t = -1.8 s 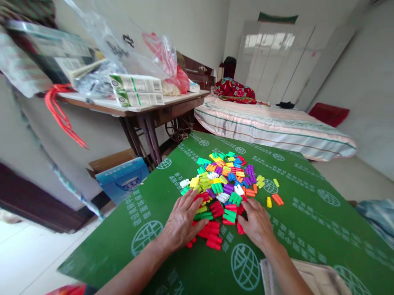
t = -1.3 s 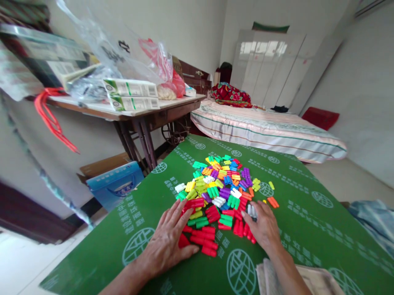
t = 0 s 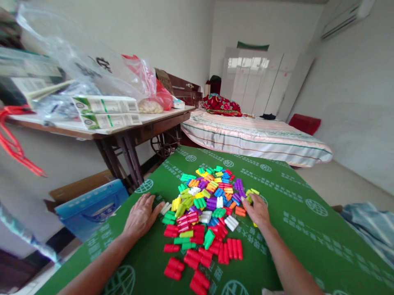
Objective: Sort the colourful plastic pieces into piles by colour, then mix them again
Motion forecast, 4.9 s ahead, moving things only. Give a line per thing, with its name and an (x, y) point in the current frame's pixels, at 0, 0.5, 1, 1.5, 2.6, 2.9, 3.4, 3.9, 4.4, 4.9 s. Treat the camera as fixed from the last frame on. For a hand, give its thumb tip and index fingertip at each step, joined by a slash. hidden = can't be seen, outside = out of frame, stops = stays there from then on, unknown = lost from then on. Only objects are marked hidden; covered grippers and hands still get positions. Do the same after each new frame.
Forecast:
single yellow plastic peg: (255, 224) (242, 226) (242, 226) (242, 226) (242, 226) (242, 226) (242, 226) (242, 226) (242, 226) hidden
orange ribbed plastic piece: (240, 211) (234, 220) (234, 220) (234, 220) (234, 220) (234, 220) (234, 220) (234, 220) (234, 220) hidden
purple ribbed plastic piece: hidden hidden hidden hidden (228, 186) (228, 186) (228, 186) (229, 185) (228, 183) (202, 213)
left hand: (163, 204)/(155, 197) (166, 198)/(161, 194) (166, 199)/(161, 195) (166, 198)/(161, 196) (182, 204)/(182, 210) (195, 204)/(196, 196) (163, 201)/(160, 198) (164, 200)/(160, 197) (162, 199)/(161, 198) (192, 201)/(193, 206)
right hand: (244, 198)/(248, 195) (236, 195)/(239, 192) (232, 187)/(236, 186) (220, 188)/(221, 186) (207, 218)/(204, 205) (213, 208)/(215, 196) (240, 202)/(242, 198) (228, 190)/(230, 189) (227, 186)/(230, 181) (204, 220)/(198, 205)

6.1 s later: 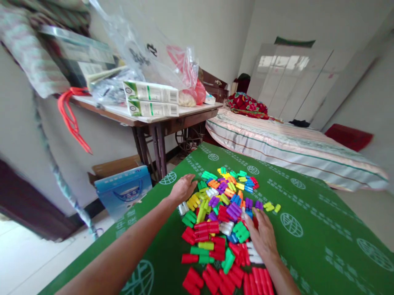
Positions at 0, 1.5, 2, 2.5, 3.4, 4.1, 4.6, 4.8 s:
heap of colourful plastic pieces: (225, 220) (228, 223) (229, 225) (231, 226) (234, 225) (230, 225) (226, 220) (223, 220)
left hand: (196, 182)/(197, 177) (207, 195)/(203, 187) (206, 223)/(203, 214) (220, 227)/(221, 225) (225, 207)/(226, 196) (187, 187)/(181, 185) stops
right hand: (247, 215)/(252, 209) (260, 214)/(257, 210) (257, 215)/(255, 210) (256, 215)/(254, 209) (258, 214)/(254, 209) (255, 216)/(250, 210) (247, 217)/(245, 209) (244, 216)/(242, 210)

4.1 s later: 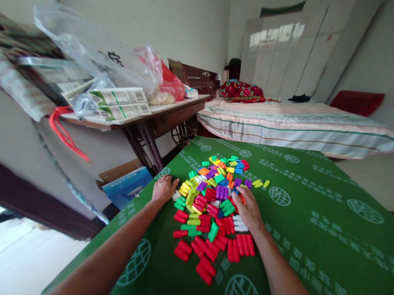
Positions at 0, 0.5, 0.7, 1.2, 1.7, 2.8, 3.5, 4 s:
white ribbed plastic piece: (240, 223) (240, 223) (240, 223) (240, 223) (240, 223) (240, 223) (240, 223) (248, 217)
single yellow plastic peg: hidden hidden hidden (241, 215) (241, 215) (241, 215) (241, 215) (255, 217)
red ribbed plastic piece: (246, 245) (246, 245) (246, 245) (246, 245) (246, 245) (241, 250) (228, 243) (228, 243)
right hand: (234, 193)/(234, 190) (228, 196)/(230, 190) (225, 195)/(227, 191) (249, 189)/(249, 188) (243, 194)/(243, 192) (244, 256)/(239, 238) (213, 280)/(212, 241) (229, 236)/(221, 223)

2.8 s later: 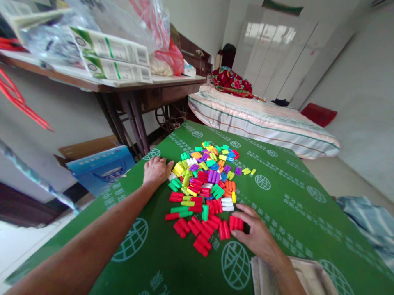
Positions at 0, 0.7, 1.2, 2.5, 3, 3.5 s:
heap of colourful plastic pieces: (205, 187) (204, 185) (206, 183) (203, 179) (202, 185) (205, 186)
white ribbed plastic piece: (227, 204) (227, 204) (237, 198) (237, 197) stops
single yellow plastic peg: (234, 197) (234, 197) (246, 198) (246, 197) (246, 197) hidden
red ribbed plastic piece: (236, 223) (243, 212) (243, 212) (243, 212) (243, 212) hidden
right hand: (234, 229)/(231, 216) (210, 249)/(210, 218) (222, 215)/(215, 203) (200, 178)/(206, 167) (213, 196)/(214, 186) (238, 201)/(239, 195)

